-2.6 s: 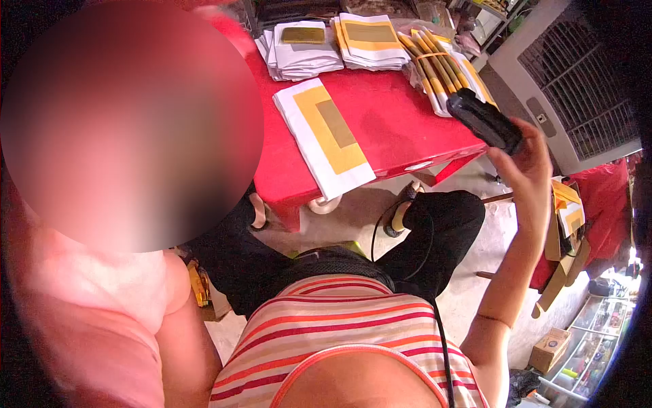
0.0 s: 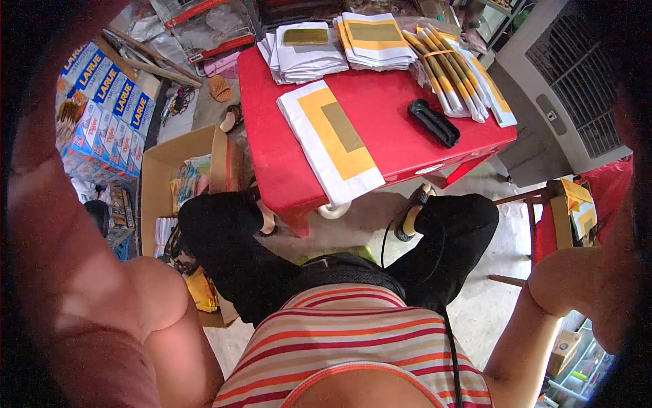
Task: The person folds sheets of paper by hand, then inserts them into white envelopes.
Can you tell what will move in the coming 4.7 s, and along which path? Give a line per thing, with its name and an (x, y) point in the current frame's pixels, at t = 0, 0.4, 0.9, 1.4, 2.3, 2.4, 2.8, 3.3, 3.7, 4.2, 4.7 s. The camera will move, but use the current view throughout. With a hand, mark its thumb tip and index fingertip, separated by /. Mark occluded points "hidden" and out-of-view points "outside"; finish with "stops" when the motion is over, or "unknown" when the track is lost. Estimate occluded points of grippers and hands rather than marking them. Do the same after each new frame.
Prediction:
right hand: (613, 245)/(618, 224) (609, 199)/(609, 176) (496, 235)/(486, 207) (401, 291)/(393, 280) (408, 302)/(391, 300) (407, 299)/(390, 297) (380, 209)/(378, 173) (351, 186)/(342, 167) (350, 186)/(349, 168) (373, 187)/(375, 161) (348, 193)/(341, 178)

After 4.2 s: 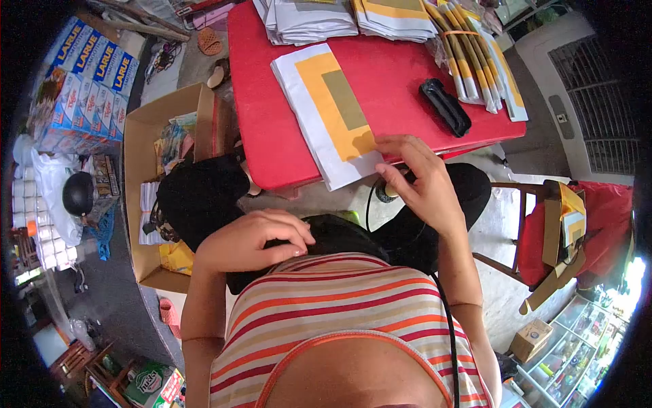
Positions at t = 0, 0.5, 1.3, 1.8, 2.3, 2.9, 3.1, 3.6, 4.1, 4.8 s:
black stapler-like device: (444, 107) (444, 107) (441, 107) outside outside stops
white paper sheet with yellow and gold square: (334, 108) (331, 106) (318, 124) (321, 126) (324, 124) (324, 106) (326, 106) (332, 109) (333, 107) (336, 103)
stack of folded white paper sheets: (320, 117) (316, 114) (305, 132) (308, 134) (312, 131) (311, 114) (312, 114) stops
left hand: (297, 252)/(307, 244) (296, 181)/(306, 175) (293, 151)/(281, 131) (294, 151)/(281, 131) (299, 155)/(283, 129) (304, 135)/(294, 109) (302, 138)/(296, 110) (301, 142)/(299, 111) (307, 149)/(297, 112) (312, 154)/(300, 112)
right hand: (375, 175)/(381, 147) (347, 178)/(341, 162) (449, 130)/(471, 107) outside (452, 69)/(442, 53) (329, 189)/(334, 174) (332, 183)/(340, 172) (335, 187)/(344, 176) (331, 185)/(345, 178) (334, 188)/(324, 154)

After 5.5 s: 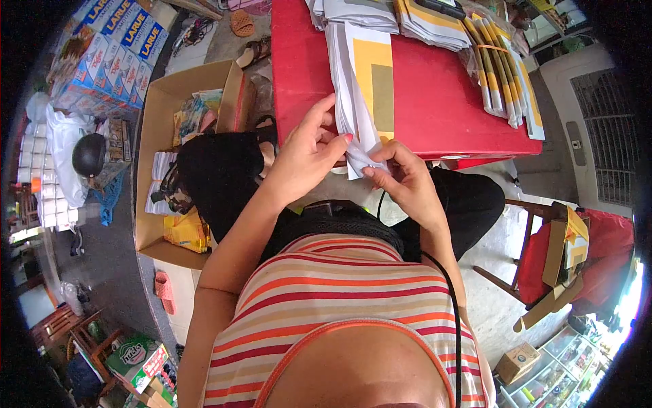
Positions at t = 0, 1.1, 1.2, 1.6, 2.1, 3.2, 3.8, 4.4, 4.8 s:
white paper sheet with yellow and gold square: (373, 94) (371, 97) (372, 97) (370, 98) (369, 99) (416, 105) (404, 106) (410, 102) (413, 98)
stack of folded white paper sheets: (351, 100) (351, 104) (351, 103) (349, 104) (346, 106) (360, 93) (327, 100) stops
left hand: (349, 137)/(340, 96) (352, 132)/(337, 103) (351, 132)/(336, 104) (339, 127)/(339, 100) (349, 137)/(335, 101) (409, 179)/(419, 137) (376, 179)/(397, 140) (398, 157)/(405, 135) (389, 136)/(392, 97)
right hand: (366, 173)/(370, 164) (360, 171)/(363, 142) (361, 171)/(362, 143) (361, 173)/(364, 164) (360, 175)/(371, 170) (443, 177)/(442, 149) (446, 164)/(441, 151) (464, 132)/(462, 132) (453, 117)/(460, 117)

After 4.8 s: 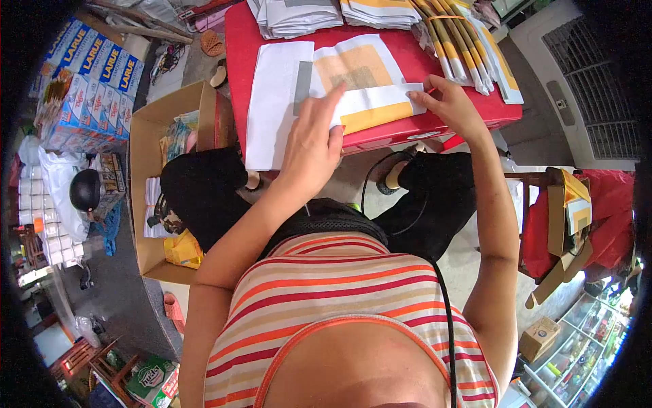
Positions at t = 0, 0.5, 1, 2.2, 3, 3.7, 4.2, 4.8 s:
left hand: (340, 125)/(333, 86) (332, 137)/(337, 123) (331, 139)/(335, 122) (332, 139)/(338, 125) (355, 164)/(369, 134) (360, 166)/(370, 136) (334, 175)/(347, 144) (399, 155)/(392, 106)
right hand: (410, 94)/(421, 94) (406, 94)/(415, 94) (406, 96)/(416, 94) (408, 96)/(413, 90) (410, 96)/(414, 91) (392, 150)/(373, 122) (420, 133)/(419, 106) (416, 117)/(419, 103)

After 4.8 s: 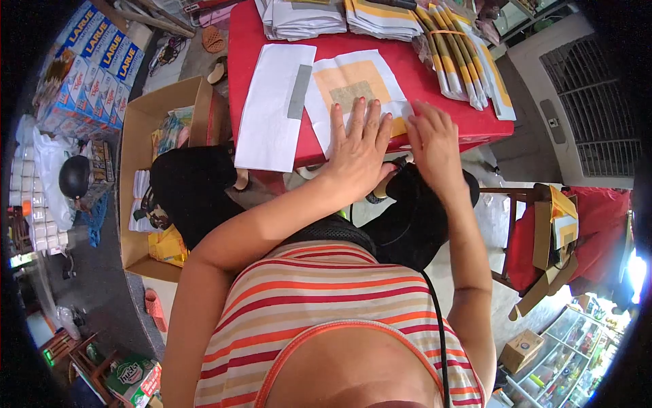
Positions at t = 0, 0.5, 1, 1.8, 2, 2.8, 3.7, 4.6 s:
white paper sheet with yellow and gold square: (356, 98) (357, 97) (363, 99) (374, 94) (373, 94) (374, 107) (367, 106) (369, 106)
left hand: (390, 164)/(387, 115) (378, 161)/(385, 119) (390, 148)/(387, 118) (390, 123)/(378, 85) (386, 119)/(360, 79) (358, 100)/(358, 73) (324, 97)/(334, 90) (337, 102)/(346, 90)
right hand: (410, 127)/(414, 114) (368, 63)/(382, 62) (390, 62)/(393, 55) (412, 66)/(410, 65) (411, 71)/(410, 71) (415, 102)/(408, 89) (415, 105)/(408, 95) (401, 102)/(387, 79)

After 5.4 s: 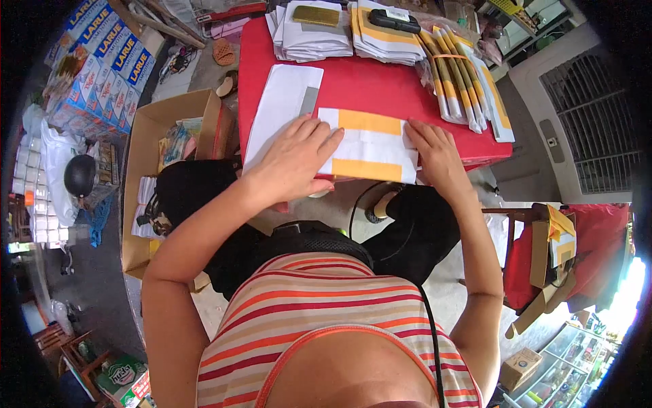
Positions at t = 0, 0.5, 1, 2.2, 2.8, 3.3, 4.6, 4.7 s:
black stapler-like device: (394, 21) (394, 21) (394, 21) outside (389, 19) (384, 21) stops
white paper sheet with yellow and gold square: (367, 145) (367, 155) (362, 118) (392, 12) (383, 26) (382, 29) (358, 30) (358, 30)
stack of folded white paper sheets: (282, 114) (282, 114) (282, 114) (282, 114) (282, 114) (282, 114) (272, 129) (274, 128)
left hand: (329, 186)/(340, 132) (316, 162)/(340, 141) (315, 85)/(341, 83) (376, 42)/(369, 24) (375, 45)/(371, 31) (379, 38)/(374, 29) (269, 157)/(278, 141) (265, 156)/(276, 140)
right hand: (423, 149)/(411, 125) (431, 162)/(416, 145) (439, 76)/(432, 54) outside (407, 35)/(410, 10) (584, 262)/(601, 244) (304, 181)/(311, 168) (303, 178)/(312, 169)

